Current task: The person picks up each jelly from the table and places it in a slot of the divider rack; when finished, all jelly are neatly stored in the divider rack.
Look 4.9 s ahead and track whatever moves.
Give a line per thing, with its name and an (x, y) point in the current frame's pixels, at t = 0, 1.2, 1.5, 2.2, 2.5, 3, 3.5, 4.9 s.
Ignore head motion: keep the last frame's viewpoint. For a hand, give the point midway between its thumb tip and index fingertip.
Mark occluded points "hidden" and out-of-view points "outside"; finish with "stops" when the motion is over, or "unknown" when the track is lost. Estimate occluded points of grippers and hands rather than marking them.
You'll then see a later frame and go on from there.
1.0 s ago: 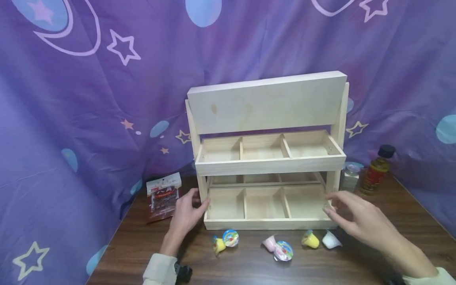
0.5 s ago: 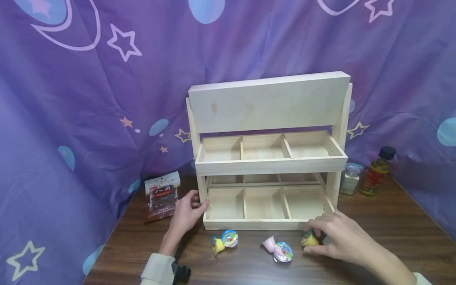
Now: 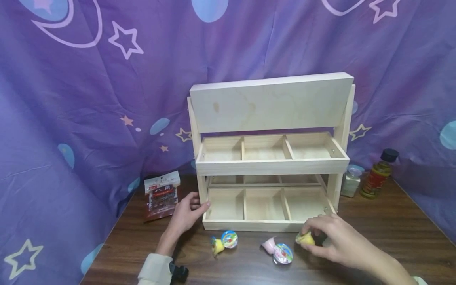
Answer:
yellow jelly cup: (306, 239) (295, 209) stops
right hand: (307, 238) (299, 208) (301, 208) (297, 205) (297, 205) (298, 202) (320, 210) (327, 244)

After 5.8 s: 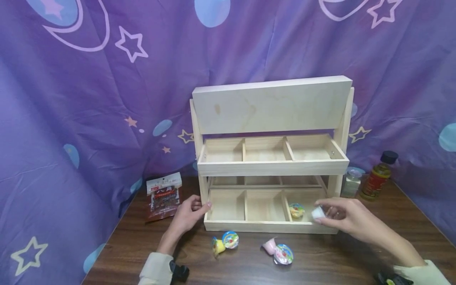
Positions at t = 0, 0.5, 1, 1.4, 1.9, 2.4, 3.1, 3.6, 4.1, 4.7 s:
right hand: (320, 212) (313, 207) (313, 210) (312, 208) (313, 209) (314, 209) (292, 233) (284, 248) (282, 252) (282, 254)

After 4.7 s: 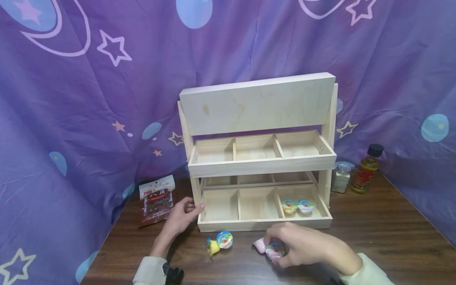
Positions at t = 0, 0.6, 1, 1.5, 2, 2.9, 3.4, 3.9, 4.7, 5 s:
pink jelly cup: (275, 251) (276, 236) (275, 225) (278, 207) (270, 204) (271, 208) stops
right hand: (275, 250) (277, 237) (275, 225) (281, 205) (273, 203) (273, 206) (273, 207) (273, 205) (266, 230) (265, 240)

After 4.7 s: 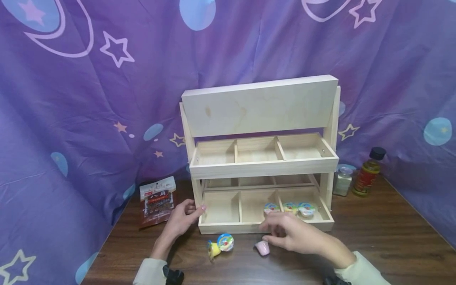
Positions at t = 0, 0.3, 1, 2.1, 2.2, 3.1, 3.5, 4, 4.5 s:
pink jelly cup: (262, 248) (262, 247) (265, 250) (267, 246) (267, 246) (266, 248) (267, 246) (266, 233) (261, 212)
right hand: (267, 233) (267, 242) (266, 247) (266, 248) (266, 247) (269, 247) (270, 248) (267, 233) (264, 212)

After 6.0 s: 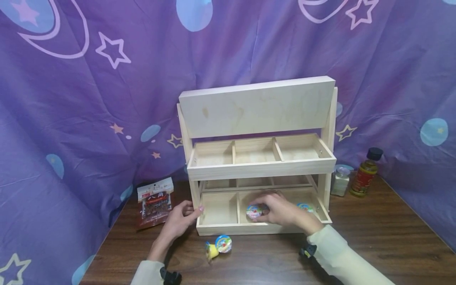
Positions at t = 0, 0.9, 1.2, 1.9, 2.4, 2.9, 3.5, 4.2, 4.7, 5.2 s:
right hand: (257, 211) (258, 210) (257, 209) (238, 227) (228, 244) (227, 250) (236, 248) stops

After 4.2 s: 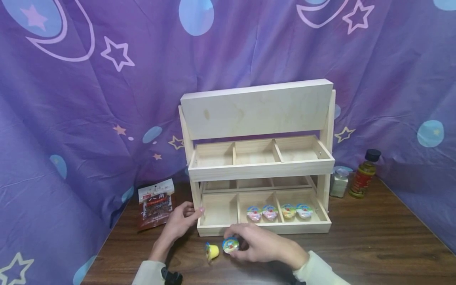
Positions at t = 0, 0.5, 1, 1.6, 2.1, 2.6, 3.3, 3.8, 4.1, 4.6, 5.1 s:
jelly cup with colorful lid: (230, 245) (231, 247) (232, 247) (230, 241) (232, 216) stops
right hand: (235, 245) (235, 250) (233, 248) (232, 240) (233, 217) (233, 212) stops

